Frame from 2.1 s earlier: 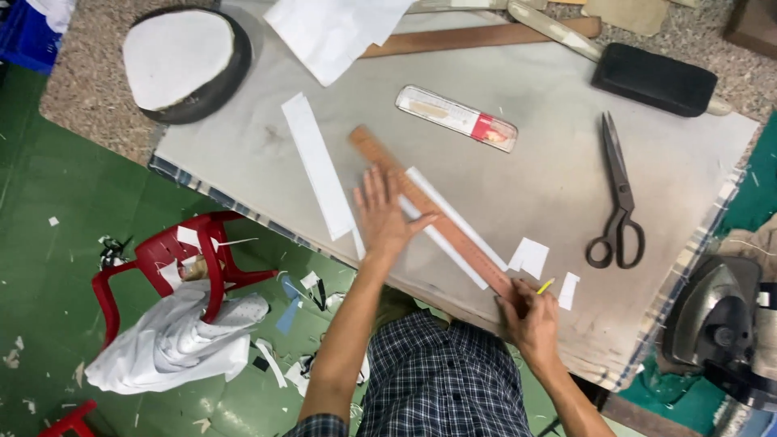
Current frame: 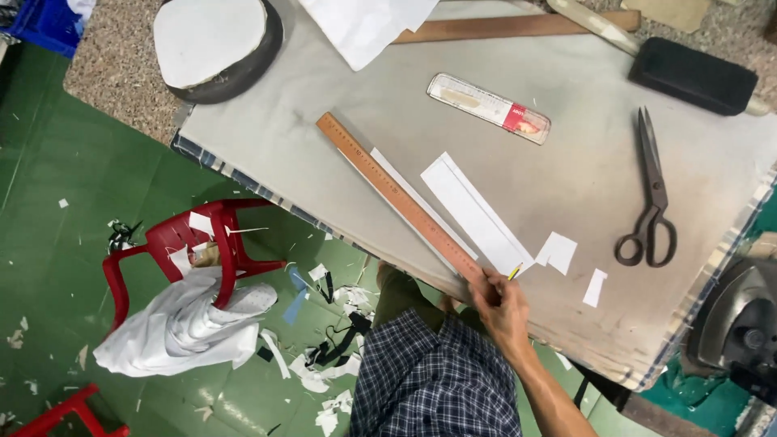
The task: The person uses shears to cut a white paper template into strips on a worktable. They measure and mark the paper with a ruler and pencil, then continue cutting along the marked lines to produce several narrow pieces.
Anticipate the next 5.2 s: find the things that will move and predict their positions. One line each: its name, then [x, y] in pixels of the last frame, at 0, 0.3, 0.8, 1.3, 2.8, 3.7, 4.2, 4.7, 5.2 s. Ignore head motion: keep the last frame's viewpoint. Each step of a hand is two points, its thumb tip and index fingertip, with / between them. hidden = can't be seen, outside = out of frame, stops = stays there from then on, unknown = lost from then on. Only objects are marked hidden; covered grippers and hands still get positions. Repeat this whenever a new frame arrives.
orange wooden ruler with markings: [404, 202] [407, 214] [411, 213] [412, 213] [414, 215] [414, 216] [414, 212] stops
short yellow pencil: [514, 273] [519, 284] [527, 293] [527, 300] [529, 298] [527, 298] [529, 295] [533, 277] [486, 246]
left hand: [297, 389]/[303, 397] [335, 251]/[323, 233] [422, 225]/[383, 180] [422, 215]/[380, 171] [424, 215]/[381, 171] [428, 220]/[382, 170] [433, 225]/[384, 174] stops
right hand: [470, 292]/[488, 282] [473, 293]/[493, 282] [491, 311]/[504, 293] [498, 318]/[503, 302] [499, 315]/[505, 298] [499, 316]/[505, 300] [500, 313]/[506, 304] [515, 294]/[509, 281] [480, 249]/[479, 245]

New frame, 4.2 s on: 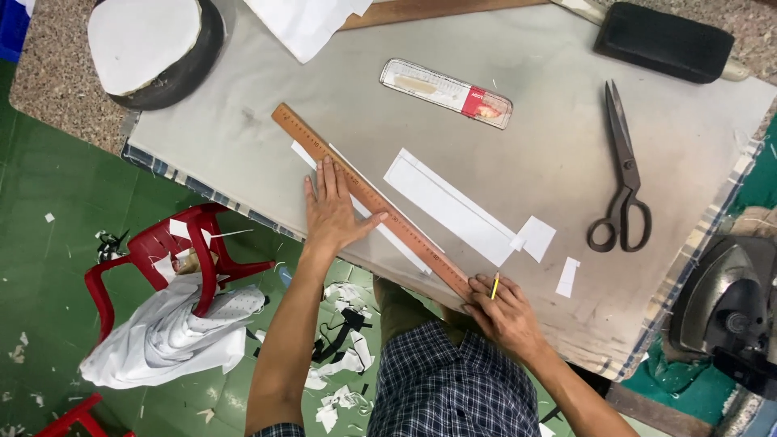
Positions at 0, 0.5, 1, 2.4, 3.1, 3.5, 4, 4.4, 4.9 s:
orange wooden ruler with markings: [376, 204] [376, 203] [373, 199] [369, 194] [373, 199] [394, 187] [390, 166] stops
short yellow pencil: [495, 285] [497, 266] [449, 236] [342, 135] [507, 139] stops
large dark tailor's shears: [628, 172] [628, 172] [628, 172] [628, 172] [628, 172] [625, 175] [632, 246] [415, 355] [379, 303]
left hand: [391, 217]/[338, 166] [391, 224]/[338, 168] [389, 222]/[339, 168] [384, 216]/[337, 168] [392, 222]/[339, 167] [412, 200]/[350, 160] [372, 235]/[365, 197] [362, 258]/[359, 214] [363, 262]/[365, 221]
right hand: [466, 305]/[471, 296] [479, 285]/[473, 271] [441, 240]/[442, 235] [327, 140]/[337, 145] [534, 218]/[529, 192] [607, 244]/[629, 205] [597, 288]/[626, 272] [402, 393]/[409, 376] [358, 329]/[350, 329]

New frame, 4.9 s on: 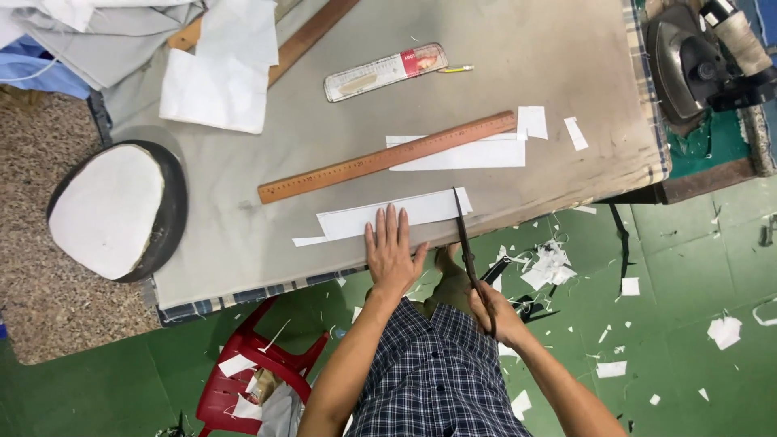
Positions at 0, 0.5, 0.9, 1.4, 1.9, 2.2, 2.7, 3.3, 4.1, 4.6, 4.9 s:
large dark tailor's shears: [469, 260] [506, 279] [491, 296] [464, 272] [579, 231] [630, 139] [578, 167] [594, 151] [602, 191] [573, 201] [602, 198]
long white paper strip: [395, 214] [394, 222] [375, 217] [366, 234] [358, 187] [358, 187] [424, 202] [482, 193] [437, 202] stops
small white paper offcut: hidden [480, 195] [480, 195] [480, 195] [480, 195] [565, 209] hidden hidden hidden hidden hidden
left hand: [429, 244]/[405, 211] [403, 231]/[387, 216] [377, 217]/[376, 208] [370, 233]/[378, 237] [360, 206]/[352, 225] [577, 209]/[551, 173] [514, 188]/[461, 195] [486, 194]/[481, 197] [479, 202]/[439, 197] stops
right hand: [471, 292]/[461, 302] [493, 318]/[485, 312] [480, 341]/[475, 326] [472, 308]/[469, 313] [563, 270]/[559, 263] [627, 184]/[616, 175] [617, 188]/[602, 183] [629, 177]/[613, 177] [644, 198]/[629, 200] [615, 211]/[603, 220] [640, 204]/[638, 217]

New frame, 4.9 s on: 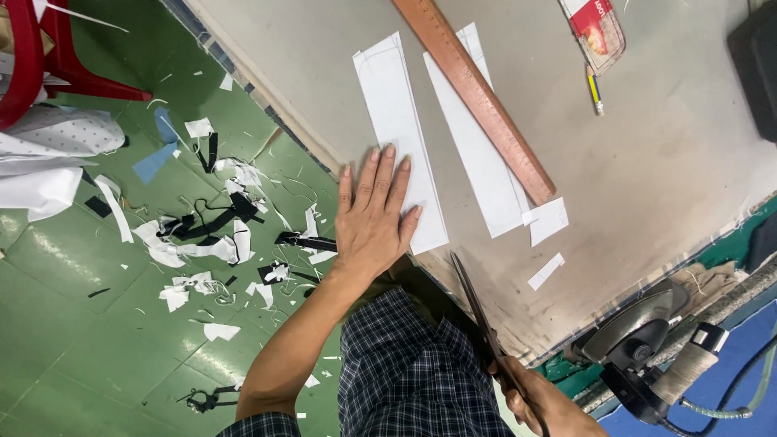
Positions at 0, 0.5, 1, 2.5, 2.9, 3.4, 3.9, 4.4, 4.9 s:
large dark tailor's shears: [490, 335] [465, 301] [461, 295] [456, 267] [456, 264] [454, 264] [450, 233] [447, 227] [446, 217]
left hand: [421, 205]/[408, 158] [420, 206]/[407, 159] [419, 205]/[407, 158] [411, 159]/[386, 96] [410, 151]/[393, 83] [412, 151]/[392, 80] [396, 135]/[392, 80] stops
right hand: [505, 379]/[481, 373] [471, 345]/[455, 337] [466, 344]/[451, 329] [461, 316]/[448, 307] [461, 312]/[446, 302] [454, 312]/[451, 310] [446, 283]/[439, 271] [445, 275]/[442, 276] [442, 269]/[439, 270]

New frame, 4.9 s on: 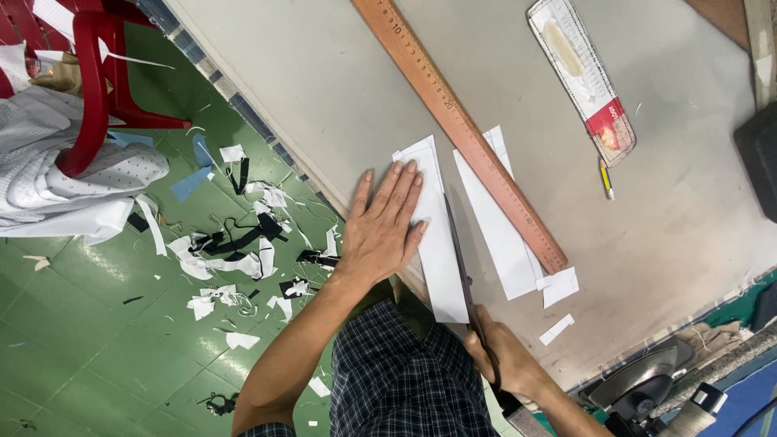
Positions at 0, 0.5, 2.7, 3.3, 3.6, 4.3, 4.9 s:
large dark tailor's shears: [467, 285] [462, 267] [581, 309] [591, 365] [615, 380] [544, 366] outside
wide white paper strip: [499, 217] [499, 217] [499, 217] [499, 217] [499, 217] [472, 240] [487, 252]
long white paper strip: [433, 231] [430, 226] [430, 148] stops
small squarish white paper scrap: [559, 286] [559, 286] [559, 286] [559, 286] [589, 310] [597, 343] [602, 368]
small narrow white paper scrap: [556, 329] [556, 329] [556, 329] [556, 329] [557, 327] [520, 389] [520, 389]
left hand: [428, 222]/[423, 174] [427, 222]/[421, 173] [531, 247]/[535, 213] [506, 319]/[508, 267] [571, 360]/[581, 329] [507, 313]/[507, 267] [617, 390]/[610, 374]
right hand: [463, 338]/[459, 330] [455, 317]/[452, 306] [561, 356]/[542, 341] [574, 410]/[554, 386] [591, 427]/[572, 395] [533, 414]/[530, 389] outside

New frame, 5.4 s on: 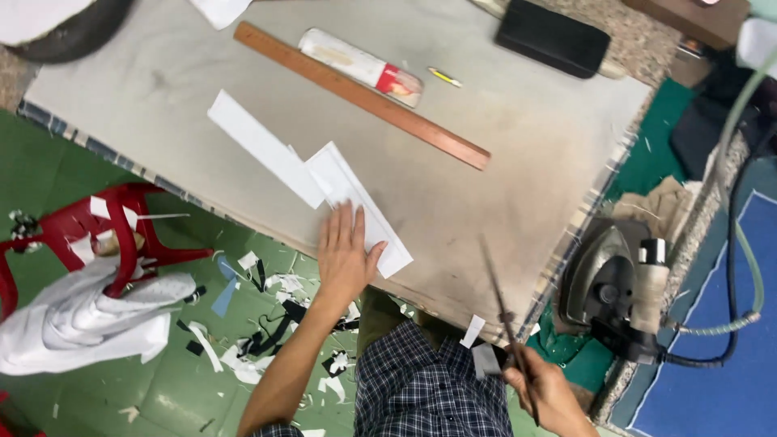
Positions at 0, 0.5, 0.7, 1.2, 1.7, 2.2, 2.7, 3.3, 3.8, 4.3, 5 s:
large dark tailor's shears: [506, 320] [461, 319] [445, 308] [444, 303] [434, 297] [434, 296] [437, 297] [421, 272] [420, 271] [412, 256] [405, 245]
wide white paper strip: [359, 209] [361, 194] stops
left hand: [387, 242]/[366, 211] [383, 236]/[359, 202] [382, 236]/[358, 202] [377, 231]/[356, 200] [377, 231]/[356, 200] [378, 230]/[356, 200] [378, 230]/[356, 200] [351, 190]/[336, 157] stops
right hand: [507, 370]/[506, 355] [476, 360]/[468, 353] [455, 346]/[451, 343] [449, 328]/[443, 338] [435, 330]/[436, 331] [435, 331]/[438, 333] [439, 332]/[443, 333] [422, 308]/[427, 312] [419, 303]/[425, 311] [411, 291]/[421, 298] [400, 275]/[414, 288]

